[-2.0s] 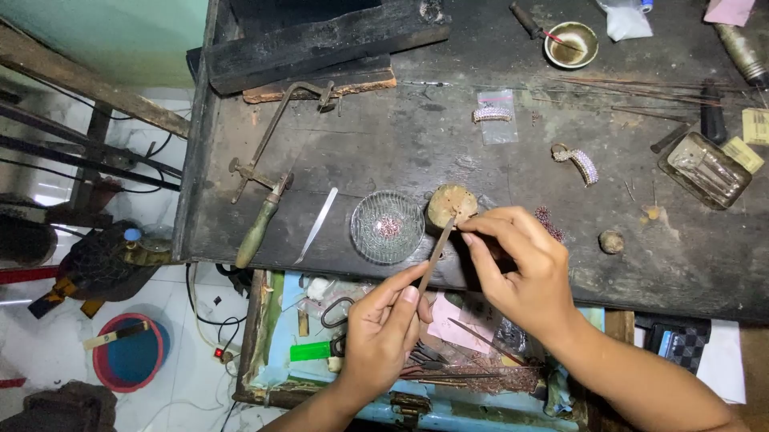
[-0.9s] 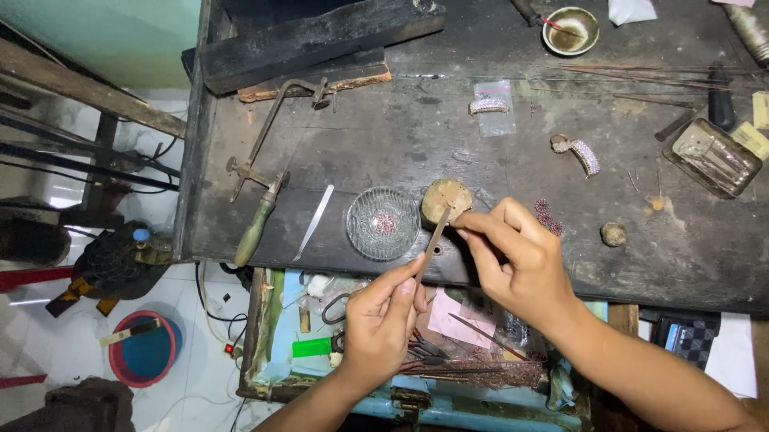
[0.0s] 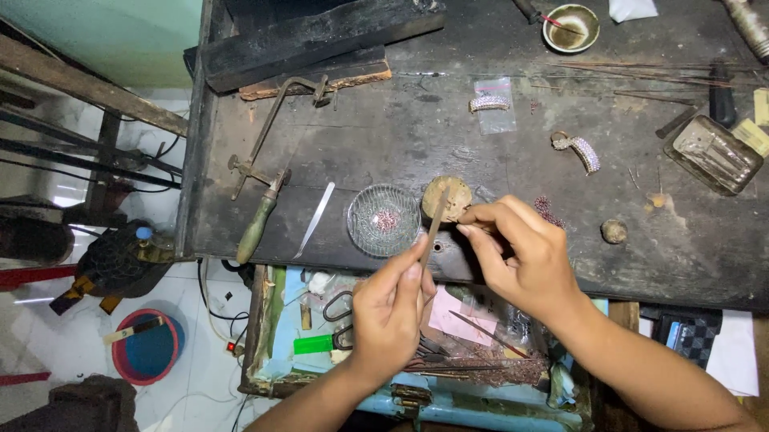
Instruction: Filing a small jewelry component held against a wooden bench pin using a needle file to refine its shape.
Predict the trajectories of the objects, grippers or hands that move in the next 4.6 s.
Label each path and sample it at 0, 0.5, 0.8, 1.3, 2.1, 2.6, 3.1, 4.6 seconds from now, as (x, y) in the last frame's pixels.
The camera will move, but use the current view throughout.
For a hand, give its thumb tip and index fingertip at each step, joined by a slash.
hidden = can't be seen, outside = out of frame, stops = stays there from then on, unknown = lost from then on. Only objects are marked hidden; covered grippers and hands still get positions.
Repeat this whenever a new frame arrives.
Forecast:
metal needle file: (434, 228) (442, 223) (437, 240) (433, 238) (436, 238) (438, 228) (440, 208) (362, 197)
small thin brass jewelry piece: (457, 222) (454, 223) (455, 223) (458, 223) (455, 224) (455, 223) (456, 224) (483, 241)
left hand: (418, 274)/(424, 239) (423, 264)/(435, 236) (419, 284)/(429, 253) (415, 281)/(424, 251) (418, 273)/(428, 244) (424, 273)/(430, 245) (419, 252)/(437, 229) (369, 235)/(379, 218)
right hand: (465, 226)/(466, 220) (465, 225)/(463, 221) (464, 227)/(462, 221) (466, 226)/(464, 221) (462, 227)/(468, 228) (466, 228)/(467, 229) (465, 226)/(461, 231) (497, 242)/(488, 235)

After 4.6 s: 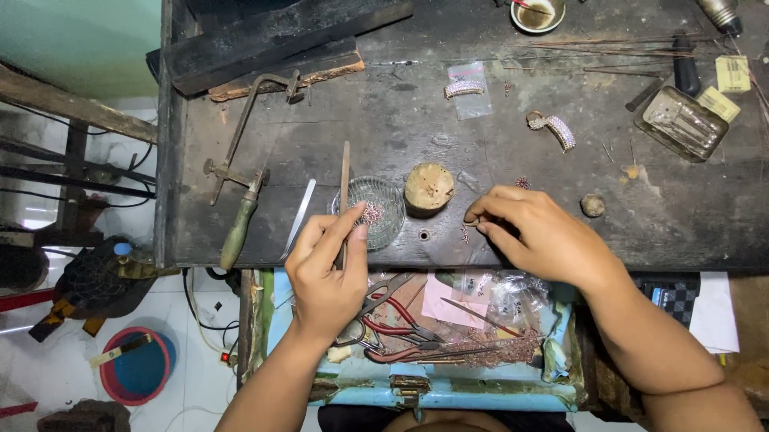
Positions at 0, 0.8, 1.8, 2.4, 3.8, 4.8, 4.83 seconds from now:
metal needle file: (345, 190) (359, 198) (403, 212) (401, 212) (410, 237) (426, 209) (426, 210)
small thin brass jewelry piece: (469, 224) (462, 227) (425, 257) (427, 262) (437, 209) stops
left hand: (355, 228)/(364, 209) (371, 236)/(380, 217) (424, 264)/(426, 248) (417, 264)/(423, 255) (391, 275)/(406, 246) (412, 254)/(418, 222) (411, 256)/(418, 224)
right hand: (483, 224)/(473, 219) (479, 228)/(465, 224) (449, 264)/(430, 260) (437, 268)/(434, 251) (451, 216)/(442, 206) stops

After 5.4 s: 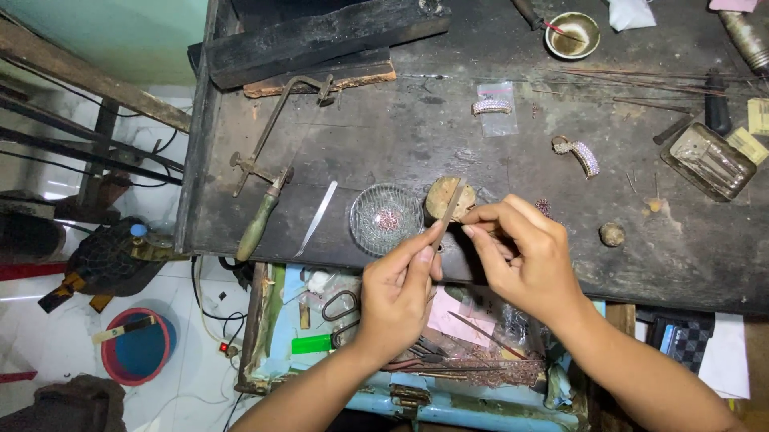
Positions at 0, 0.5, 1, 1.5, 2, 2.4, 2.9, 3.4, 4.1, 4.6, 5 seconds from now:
metal needle file: (447, 216) (441, 218) (438, 223) (450, 223) (453, 198) (445, 216) (385, 192) (378, 192) (461, 252) (429, 228) (441, 227)
small thin brass jewelry piece: (459, 222) (459, 224) (460, 223) (460, 223) (460, 223) (454, 261) (462, 244) (460, 248) (475, 248) (483, 235) (485, 235)
left hand: (426, 254)/(444, 227) (424, 262)/(434, 230) (417, 265)/(428, 235) (433, 271)/(441, 240) (431, 245)/(448, 222) (440, 260)/(452, 256) (387, 230)/(399, 225) (380, 233)/(392, 217) (447, 286)/(451, 252) (426, 268)/(422, 235) (433, 273)/(433, 239)
right hand: (473, 223)/(466, 222) (467, 229)/(471, 226) (468, 229)/(471, 228) (471, 229)/(469, 230) (472, 224)/(467, 237) (465, 254)/(457, 267) (472, 243)/(465, 241) (469, 248)/(465, 246) (469, 258)/(462, 252) (483, 243)/(474, 234) (480, 244)/(475, 232)

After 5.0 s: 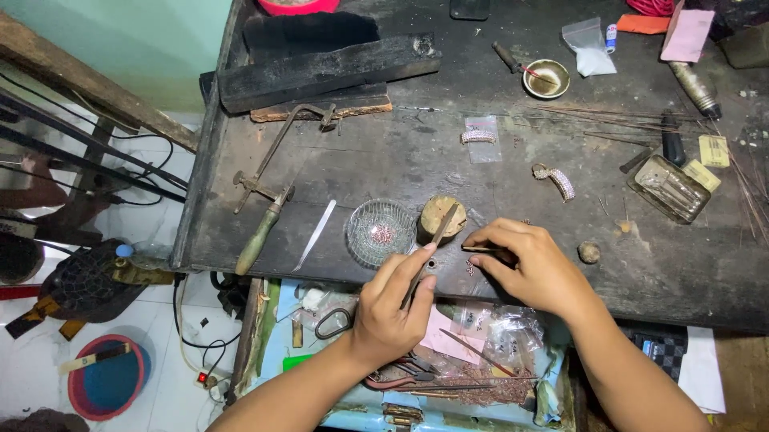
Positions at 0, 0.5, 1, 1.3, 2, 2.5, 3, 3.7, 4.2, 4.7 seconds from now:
metal needle file: (437, 236) (438, 237) (440, 238) (440, 241) (436, 242) (433, 243) (411, 240) (419, 242) stops
small thin brass jewelry piece: (476, 248) (472, 254) (470, 255) (470, 255) (451, 274) (447, 279) (445, 270) (438, 283) stops
left hand: (430, 279)/(431, 246) (431, 279)/(433, 247) (433, 280)/(441, 253) (432, 283)/(444, 262) (446, 290)/(441, 272) (437, 287)/(436, 277) (424, 282)/(422, 272) (428, 286)/(426, 277) stops
right hand: (471, 256)/(466, 246) (473, 259)/(463, 252) (470, 261)/(462, 254) (472, 257)/(464, 252) (463, 272)/(452, 268) (458, 280)/(450, 274) (459, 278)/(439, 262) (448, 287)/(438, 277) stops

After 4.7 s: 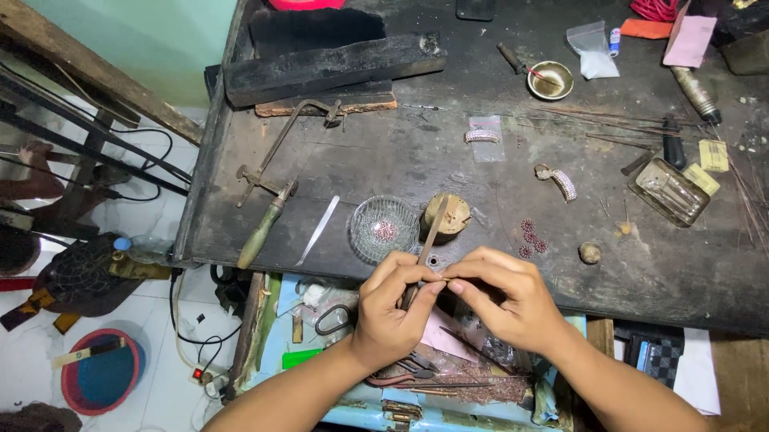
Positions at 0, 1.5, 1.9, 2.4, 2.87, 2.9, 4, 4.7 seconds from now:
metal needle file: (430, 238) (432, 236) (433, 250) (435, 250) (438, 247) (439, 244) (444, 235) (447, 224)
small thin brass jewelry piece: (446, 280) (464, 230) (454, 228) stops
left hand: (436, 283)/(436, 275) (413, 263)/(427, 238) (411, 280)/(426, 257) (412, 283)/(426, 258) (421, 282)/(431, 254) (422, 279)/(433, 251) (428, 271)/(439, 243) (431, 267)/(441, 237)
right hand: (453, 284)/(444, 276) (471, 236)/(469, 232) (462, 235)/(460, 228) (464, 236)/(460, 229) (463, 236)/(460, 228) (463, 236)/(460, 228) (463, 239)/(467, 236) (463, 236)/(464, 239)

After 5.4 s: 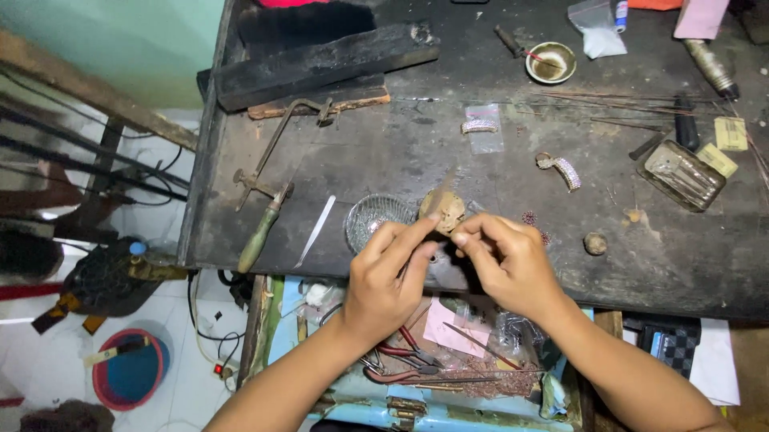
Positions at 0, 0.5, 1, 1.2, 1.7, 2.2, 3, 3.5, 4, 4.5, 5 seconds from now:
metal needle file: (433, 210) (376, 190) (376, 192) (385, 196) (426, 230) (421, 228) (425, 225) (426, 250) (437, 229) stops
small thin brass jewelry piece: (452, 235) (485, 235) (479, 248) (477, 251) (451, 267) (443, 267) (444, 252) (449, 231) stops
left hand: (428, 246)/(436, 221) (381, 227)/(387, 215) (379, 225)/(391, 214) (389, 231)/(401, 220) (437, 270)/(438, 260) (426, 267)/(430, 265) (425, 261)/(437, 247) (408, 287)/(417, 256) (425, 266)/(434, 236) (419, 263)/(434, 236) (423, 280)/(435, 253)
right hand: (457, 232)/(456, 243) (492, 231)/(490, 233) (487, 252)/(480, 248) (485, 252)/(478, 248) (461, 265)/(452, 265) (456, 266)/(448, 265) (456, 255)/(447, 252) (458, 238)/(453, 228) stops

